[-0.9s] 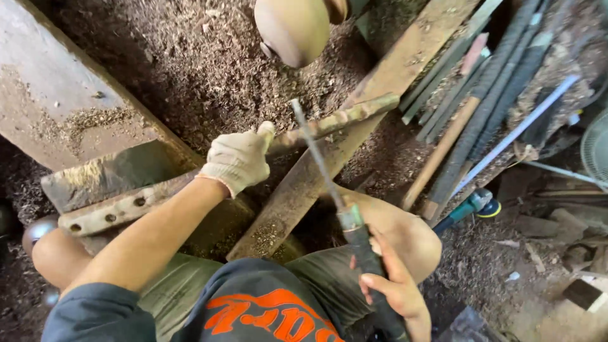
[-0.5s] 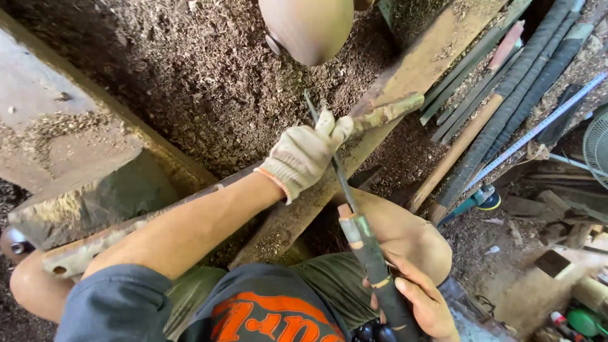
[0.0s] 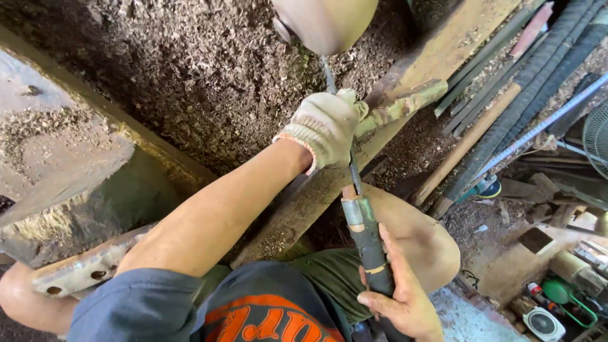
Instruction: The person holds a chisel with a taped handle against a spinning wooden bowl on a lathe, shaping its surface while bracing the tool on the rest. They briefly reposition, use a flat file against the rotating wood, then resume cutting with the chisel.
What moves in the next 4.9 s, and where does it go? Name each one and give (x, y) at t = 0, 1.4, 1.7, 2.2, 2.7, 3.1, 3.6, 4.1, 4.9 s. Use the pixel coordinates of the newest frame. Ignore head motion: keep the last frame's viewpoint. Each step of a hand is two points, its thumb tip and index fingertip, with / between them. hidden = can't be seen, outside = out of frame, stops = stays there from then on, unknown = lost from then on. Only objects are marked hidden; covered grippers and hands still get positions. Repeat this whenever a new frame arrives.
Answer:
chisel with black taped handle: (359, 213) (371, 202) (367, 205) (360, 209) (359, 210) (368, 201) (371, 193) (368, 196) (356, 209)
left hand: (342, 133)/(339, 123) (346, 152)/(339, 127) (344, 151)/(342, 126) (342, 148)/(346, 122) (340, 149)/(343, 126) (339, 145)/(338, 127) (341, 143)/(336, 128) (338, 145)/(331, 130) (332, 147)/(332, 129)
right hand: (360, 298)/(382, 228) (395, 283)/(393, 215) (382, 289)/(393, 225) (367, 292)/(383, 231) (366, 292)/(384, 229) (386, 285)/(397, 220) (398, 274)/(399, 209) (396, 277)/(394, 210) (362, 296)/(375, 235)

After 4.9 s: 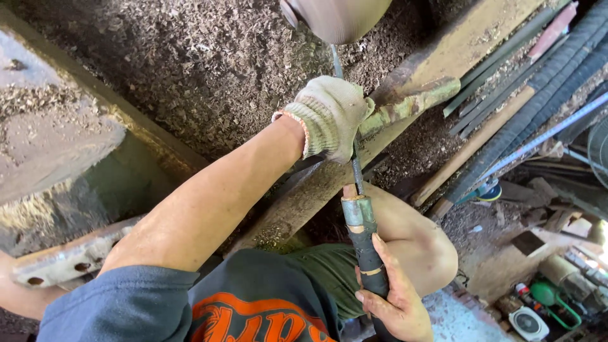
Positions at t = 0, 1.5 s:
chisel with black taped handle: (358, 211) (452, 232)
left hand: (336, 147)/(336, 128) (359, 122)/(371, 84)
right hand: (360, 299)/(376, 237) (446, 303)/(463, 250)

